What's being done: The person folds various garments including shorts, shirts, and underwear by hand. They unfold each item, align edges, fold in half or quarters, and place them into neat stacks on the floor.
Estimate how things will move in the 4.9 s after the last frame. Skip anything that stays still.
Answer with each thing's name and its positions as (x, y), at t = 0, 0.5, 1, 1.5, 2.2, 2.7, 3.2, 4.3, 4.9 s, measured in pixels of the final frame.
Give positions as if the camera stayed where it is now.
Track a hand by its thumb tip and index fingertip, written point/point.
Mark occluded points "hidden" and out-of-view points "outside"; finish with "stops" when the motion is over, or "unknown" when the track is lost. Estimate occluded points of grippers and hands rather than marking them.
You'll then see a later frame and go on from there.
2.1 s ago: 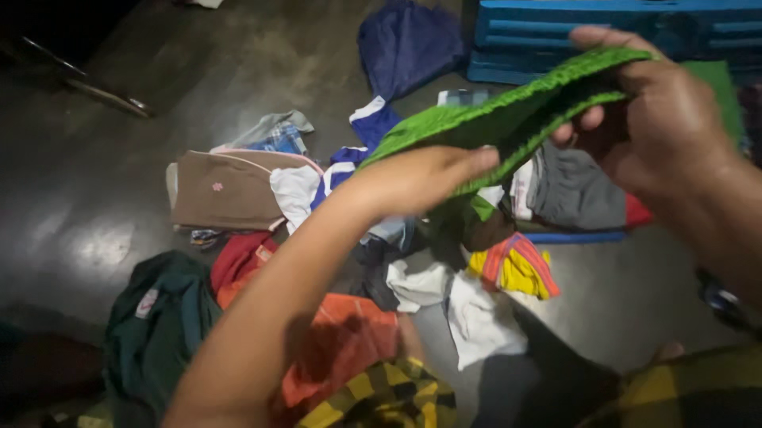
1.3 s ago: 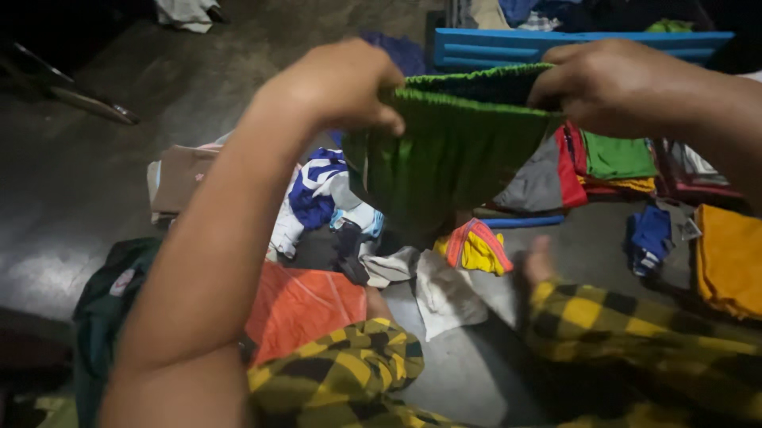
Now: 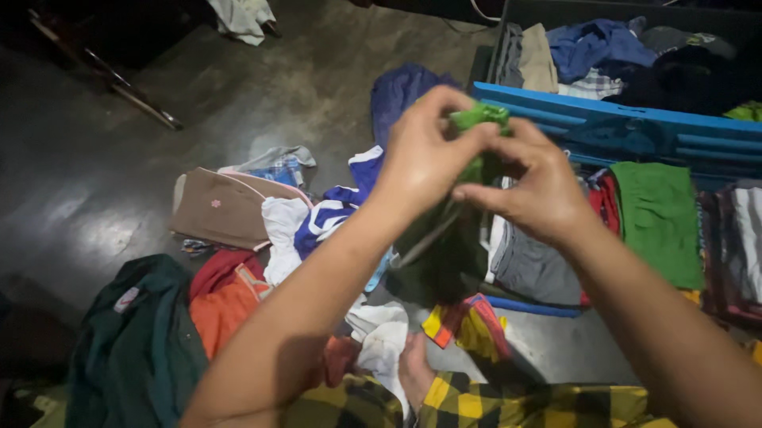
green shorts with white stripe: (458, 202) (579, 136) (585, 148) (554, 134) (588, 152) (605, 188) (560, 201) (529, 230) (533, 151)
left hand: (485, 132)/(467, 112) (457, 238)/(464, 240) (488, 233)/(483, 212) (402, 165)/(417, 151) (405, 167)/(425, 168) (450, 179)/(457, 145) (446, 168)/(453, 142) (442, 187)/(448, 187) (436, 45)/(455, 52)
right hand: (483, 179)/(484, 135) (690, 90)/(684, 107) (700, 91)/(681, 104) (739, 71)/(719, 77) outside/(758, 85) outside (748, 194)/(737, 190) (716, 201)/(605, 164) (643, 176)/(626, 146)

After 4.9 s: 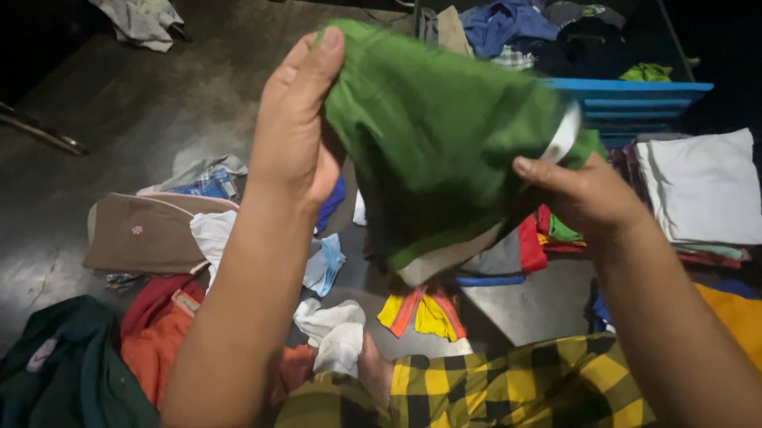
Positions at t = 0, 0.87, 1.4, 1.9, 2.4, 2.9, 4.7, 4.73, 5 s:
green shorts with white stripe: (446, 143) (482, 150) (522, 153) (512, 157) (505, 157) (499, 163) (455, 208) (451, 209) (452, 219)
left hand: (324, 43)/(347, 49) (302, 66)/(332, 64) (389, 100)/(417, 92) (410, 119)/(425, 100) (402, 115)/(394, 81) (379, 103)/(354, 74) (505, 140)/(504, 99) (505, 140)/(504, 99) (472, 243)/(473, 219)
right hand: (552, 155)/(535, 128) (613, 114)/(604, 116) (653, 121)/(616, 111) (640, 122)/(593, 103) (637, 123)/(578, 98) (635, 147)/(573, 115) (549, 218)/(537, 209) (547, 223)/(534, 217) (544, 255)/(528, 245)

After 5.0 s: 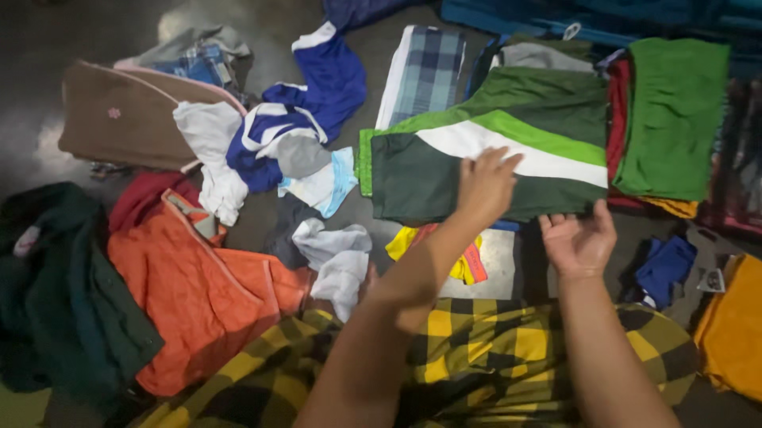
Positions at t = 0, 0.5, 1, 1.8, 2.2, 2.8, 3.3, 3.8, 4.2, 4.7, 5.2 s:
green shorts with white stripe: (494, 149) (492, 160) (493, 158) (495, 154) (489, 152) (486, 155) (478, 146) (409, 157) (406, 158) (406, 155) (411, 159)
left hand: (513, 181)/(521, 152) (391, 165)/(364, 152) (377, 155)/(359, 149) (411, 149)/(397, 139) (386, 167)/(367, 141) (479, 196)/(470, 164) (448, 159)/(453, 153) (366, 165)/(364, 160) (369, 171)/(353, 169) (463, 190)/(446, 159) (520, 214)/(537, 176)
right hand: (598, 205)/(580, 190) (546, 205)/(524, 190) (512, 206)/(498, 195) (507, 219)/(504, 211) (514, 209)/(510, 212) (576, 184)/(588, 168) (546, 152)/(547, 129) (404, 195)/(407, 170) (441, 182)/(465, 155) (507, 213)/(513, 193) (565, 223)/(561, 220)

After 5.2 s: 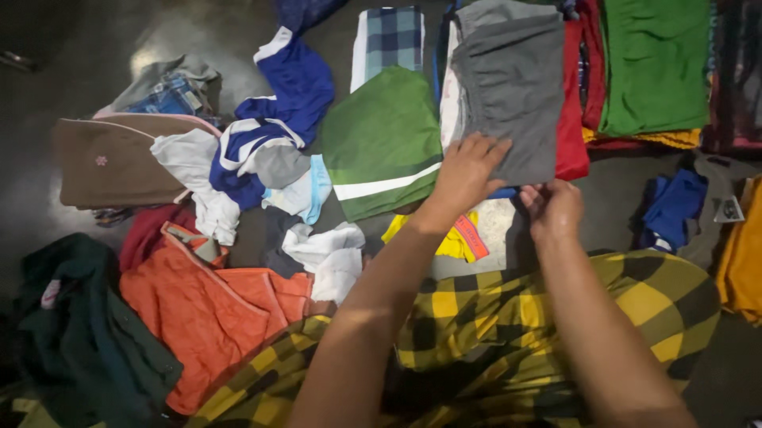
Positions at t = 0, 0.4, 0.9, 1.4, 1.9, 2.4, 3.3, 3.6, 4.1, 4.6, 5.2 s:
green shorts with white stripe: (383, 143) (383, 143) (383, 143) (383, 143) (383, 143) hidden hidden (400, 206) (445, 186) hidden hidden
stack of folded gray, white and red shorts: (512, 95) (505, 90) (510, 96) (553, 135) (398, 82) (376, 148) (371, 144) (360, 146) (417, 102) (504, 110) (478, 103)
left hand: (494, 183)/(503, 140) (481, 144)/(483, 121) (507, 201)/(498, 184) (430, 139)/(480, 134) (333, 120)/(281, 66) (357, 179)/(319, 166) (352, 177)/(357, 178) (326, 162)/(341, 158) (383, 114)/(390, 104) (475, 154)/(462, 141) (471, 161)/(475, 127)
right hand: (550, 182)/(546, 180) (532, 173)/(522, 169) (520, 139)/(514, 131) (566, 141)/(557, 123) (439, 122)/(431, 107) (403, 195)/(406, 186) (412, 159)/(415, 160) (421, 150)/(407, 150) (517, 102)/(491, 110) (557, 156)/(550, 134) (485, 167)/(482, 132)

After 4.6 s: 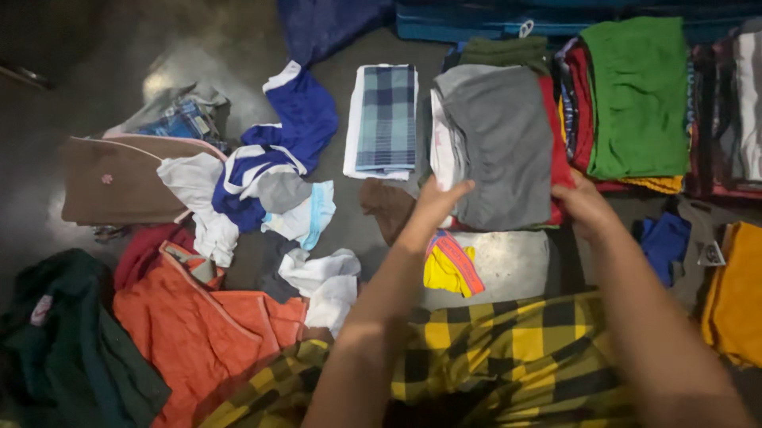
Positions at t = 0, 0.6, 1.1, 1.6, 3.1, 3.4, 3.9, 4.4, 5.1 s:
stack of folded gray, white and red shorts: (498, 147) (473, 141) stops
white washcloth: (332, 300) (332, 300) (332, 300) (344, 306) (413, 185) (427, 180) (417, 191) (408, 194) (355, 165)
left hand: (470, 186)/(459, 172) (466, 192)/(471, 161) (402, 215)/(398, 201) (319, 211)/(323, 203) (407, 199)/(411, 180) (362, 144)/(369, 137) (420, 140)/(428, 130) (398, 173)/(421, 140) (355, 121)/(353, 106)
right hand: (548, 192)/(542, 170) (479, 199)/(477, 165) (399, 230)/(388, 189) (336, 291)/(332, 256) (438, 177)/(436, 151) (509, 141)/(524, 108) (458, 146)/(452, 129) (471, 162)/(462, 151) (449, 108)/(434, 99)

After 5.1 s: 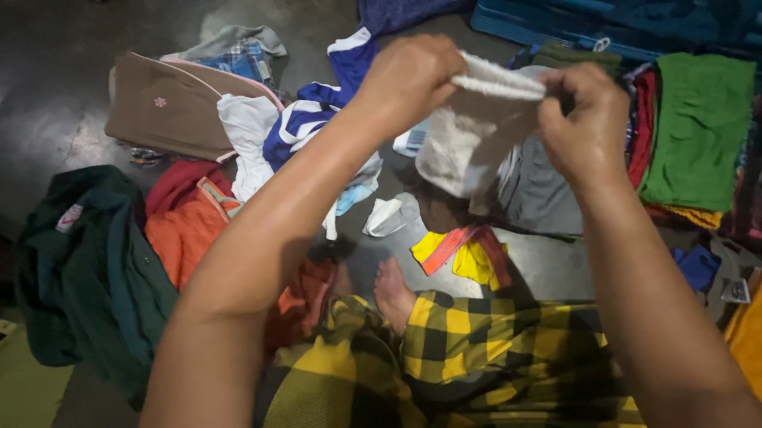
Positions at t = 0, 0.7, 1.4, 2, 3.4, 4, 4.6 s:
white washcloth: (479, 128) (399, 182) (392, 190) (392, 190) hidden hidden hidden
folded blue plaid and white cloths: (411, 139) (411, 139) (443, 71) (395, 91) (401, 182) (435, 130) (444, 67)
left hand: (455, 90)/(459, 75) (374, 202)/(387, 194) (395, 153)/(398, 156) (351, 116)/(388, 120) (408, 218)/(409, 225) (423, 154)/(434, 162) (424, 114)/(415, 102)
right hand: (553, 99)/(541, 85) (456, 173)/(453, 161) (468, 74)/(464, 72) (450, 129)/(442, 122) (443, 226)/(435, 232) (485, 152)/(471, 154) (474, 110)/(487, 95)

